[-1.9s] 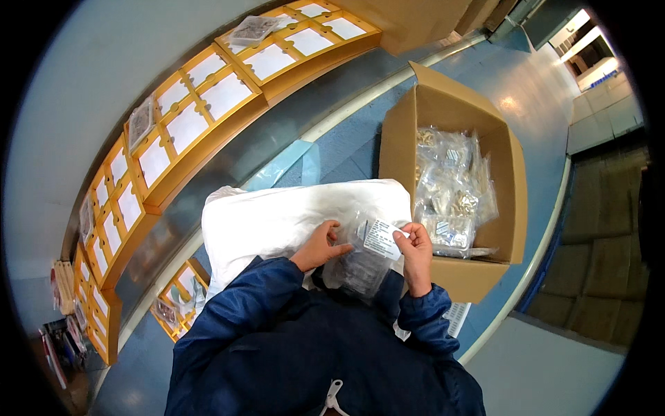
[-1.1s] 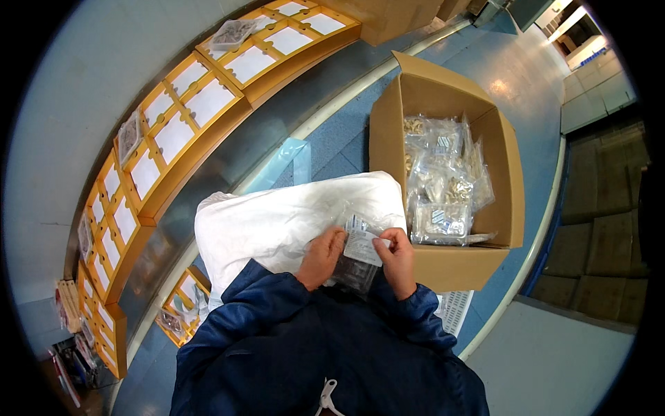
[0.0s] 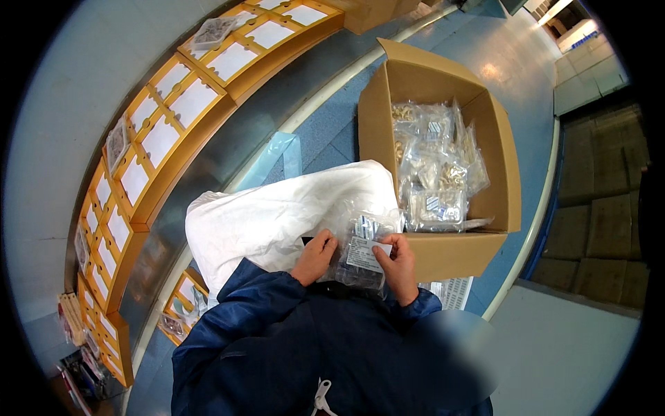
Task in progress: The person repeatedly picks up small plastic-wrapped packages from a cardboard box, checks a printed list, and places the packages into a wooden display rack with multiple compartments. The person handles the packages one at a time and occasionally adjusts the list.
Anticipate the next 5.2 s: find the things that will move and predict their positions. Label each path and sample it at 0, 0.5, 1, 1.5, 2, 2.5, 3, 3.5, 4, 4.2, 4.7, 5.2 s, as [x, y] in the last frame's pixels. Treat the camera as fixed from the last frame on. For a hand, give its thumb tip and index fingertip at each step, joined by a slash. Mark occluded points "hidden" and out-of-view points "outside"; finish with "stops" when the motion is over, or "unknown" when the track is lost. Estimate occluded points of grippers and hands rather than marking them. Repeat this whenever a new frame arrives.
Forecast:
clear packet of dark contents: [363, 254] [362, 255] [363, 254] [361, 251] [352, 249] [339, 242] [347, 242] [446, 304] hidden hidden hidden hidden
white printed label sticker: [367, 254] [366, 253] [363, 256] [363, 255] [358, 252] [353, 250] [371, 264] hidden hidden hidden hidden hidden
left hand: [334, 240]/[330, 245] [335, 241]/[331, 245] [334, 240]/[330, 245] [347, 245]/[334, 239] [348, 248]/[337, 238] [352, 262]/[340, 234] [349, 279]/[347, 234] [344, 260]/[348, 229] [246, 258]/[217, 238] [244, 297]/[230, 284] [246, 309]/[249, 310] [252, 310]/[258, 306]
right hand: [375, 248]/[383, 243] [375, 248]/[382, 243] [373, 249]/[380, 243] [371, 249]/[378, 242] [387, 244]/[406, 219] [364, 231]/[382, 203] [396, 237]/[414, 211] [467, 305]/[486, 298] [409, 175]/[415, 153] [345, 186]/[342, 170] [357, 183]/[356, 171] [377, 173]/[378, 162]

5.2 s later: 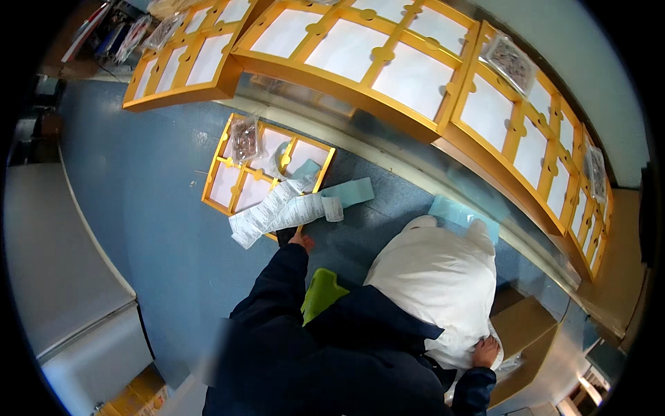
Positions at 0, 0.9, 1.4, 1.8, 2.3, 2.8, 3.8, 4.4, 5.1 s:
long strip of labels on blue backing: [296, 211] [292, 212] [279, 200] [469, 333] [472, 386] [473, 388] [501, 373] [494, 386] [498, 383]
second strip of labels on blue backing: [268, 206] [269, 204] [261, 185] [448, 365] hidden hidden hidden hidden hidden
left hand: [298, 229]/[304, 232] [249, 223]/[257, 220] [300, 211]/[295, 187] [400, 346]/[425, 319] [463, 341]/[468, 332] [464, 351]/[468, 346] [466, 363]/[472, 346] [470, 343]/[471, 334] [478, 329]/[477, 320]
right hand: [481, 341]/[488, 337] [483, 349]/[489, 340] [489, 316]/[497, 302] [472, 329]/[485, 299] [449, 360]/[465, 344] [448, 358]/[465, 343] [483, 360]/[495, 345] [485, 355]/[488, 349] [488, 352]/[485, 350]

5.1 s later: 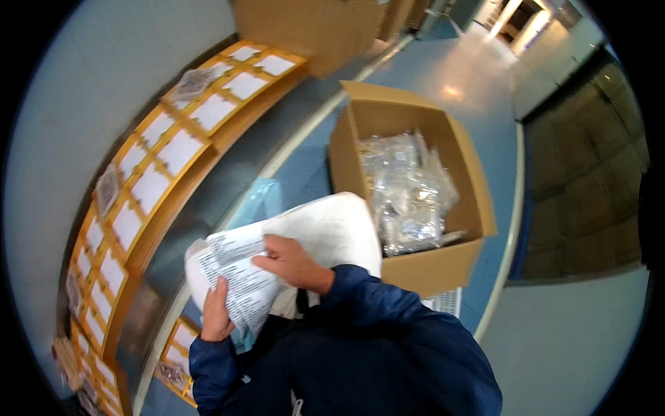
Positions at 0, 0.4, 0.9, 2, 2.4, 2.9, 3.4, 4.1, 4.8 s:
long strip of labels on blue backing: [244, 272] [267, 274] [263, 274] [247, 278] [260, 268] [261, 274] [273, 297] [281, 288] [270, 273]
second strip of labels on blue backing: hidden [217, 286] [217, 288] [225, 276] [231, 284] [232, 295] [241, 303] [236, 289] [238, 294]
left hand: [225, 276]/[237, 265] [214, 275]/[230, 264] [220, 277]/[229, 264] [215, 289]/[231, 262] [228, 277]/[234, 270] [226, 278]/[230, 276] [231, 295]/[234, 289] [233, 300]/[235, 291] [238, 300]/[233, 302]
right hand: [259, 258]/[268, 256] [277, 268]/[267, 256] [271, 273]/[261, 258] [258, 268]/[247, 264] [269, 264]/[258, 255] [272, 271]/[262, 263] [283, 304]/[273, 282] [289, 288]/[277, 278] [275, 277]/[264, 262]

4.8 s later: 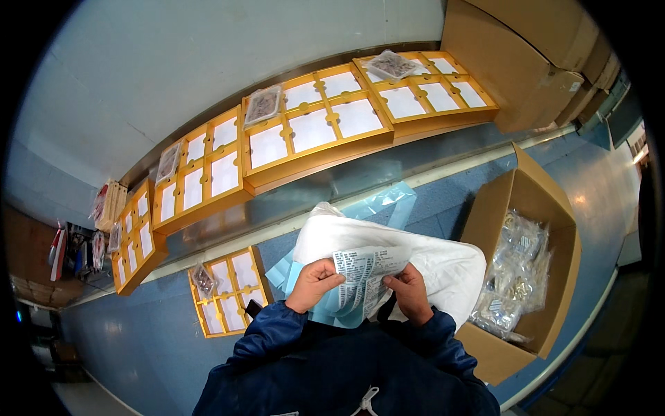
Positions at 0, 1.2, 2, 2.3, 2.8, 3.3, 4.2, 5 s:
long strip of labels on blue backing: [382, 272] [328, 217] [502, 212] [424, 248] [377, 270] [360, 255] [384, 254] [392, 257]
second strip of labels on blue backing: [351, 276] [308, 253] [264, 239] [285, 259] [280, 250] stops
clear packet of pale mushroom slices: [497, 313] hidden hidden hidden hidden [497, 307] [511, 303] [443, 310]
left hand: [342, 278]/[337, 278] [294, 276]/[290, 261] [247, 234]/[248, 232] [262, 248]/[253, 251] [358, 275]/[372, 260] [340, 240]/[347, 230] [372, 232]/[379, 225] [394, 258]/[399, 249]
right hand: [384, 279]/[383, 261] [343, 246]/[337, 230] unknown

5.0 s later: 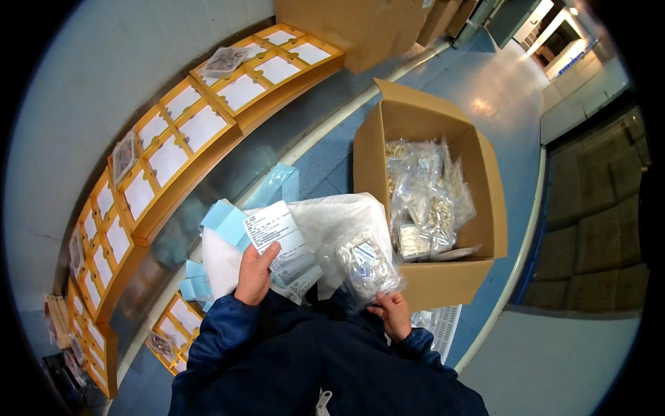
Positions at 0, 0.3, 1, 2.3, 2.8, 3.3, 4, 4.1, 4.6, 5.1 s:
long strip of labels on blue backing: [275, 244] [294, 255] [263, 253] [265, 260] [269, 262] [267, 263] [263, 254] [263, 252] [270, 253] [259, 249]
clear packet of pale mushroom slices: [364, 266] [363, 265] [355, 277] [360, 273] [365, 266] [363, 265] [359, 265] [357, 255] [361, 250] [336, 232]
white printed label sticker: hidden hidden [339, 242] [388, 261] [375, 268] [369, 267] [367, 258] [367, 256] [366, 250] [344, 227]
left hand: [277, 245]/[280, 234] [304, 257]/[306, 245] [287, 279]/[297, 263] [333, 286]/[329, 279] [340, 273]/[335, 274] [339, 273]/[336, 275] [343, 271]/[341, 273] [347, 272]/[345, 274] [344, 265]/[344, 267] [318, 239]/[324, 242]
right hand: [382, 293]/[386, 299] [390, 296]/[393, 291] [356, 244]/[352, 242] [395, 257]/[394, 254] [383, 264]/[385, 263] [377, 263]/[379, 261] [376, 265]/[385, 240] [356, 282]/[357, 253] [364, 287]/[359, 260] [356, 280]/[349, 241]

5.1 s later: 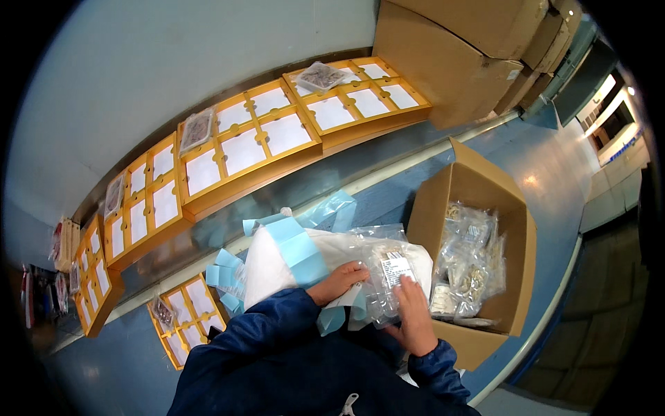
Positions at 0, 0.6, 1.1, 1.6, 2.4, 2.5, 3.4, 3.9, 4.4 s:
long strip of labels on blue backing: [310, 265] [319, 249] [317, 238] [321, 245] [318, 255] [316, 256] [348, 282] [334, 274] [328, 276]
clear packet of pale mushroom slices: [387, 272] [392, 175] [387, 76] [383, 72] stops
clear packet of pale mushroom slices: [470, 283] [470, 283] [468, 278] [467, 273] [479, 280] [472, 285] [402, 287] stops
left hand: [368, 274]/[372, 278] [321, 208]/[332, 213] [324, 208]/[332, 212] [321, 209]/[329, 215] [306, 237]/[312, 241] [304, 242]/[312, 245] [350, 274]/[348, 257] [351, 294]/[356, 291] [353, 302]/[363, 295]
right hand: [390, 320]/[399, 285] [418, 194]/[414, 188] [418, 100]/[414, 102] [476, 279]/[477, 281] [489, 309]/[492, 303] [487, 312]/[492, 305] [371, 301]/[382, 283] [366, 296]/[367, 283] [365, 297]/[365, 287]

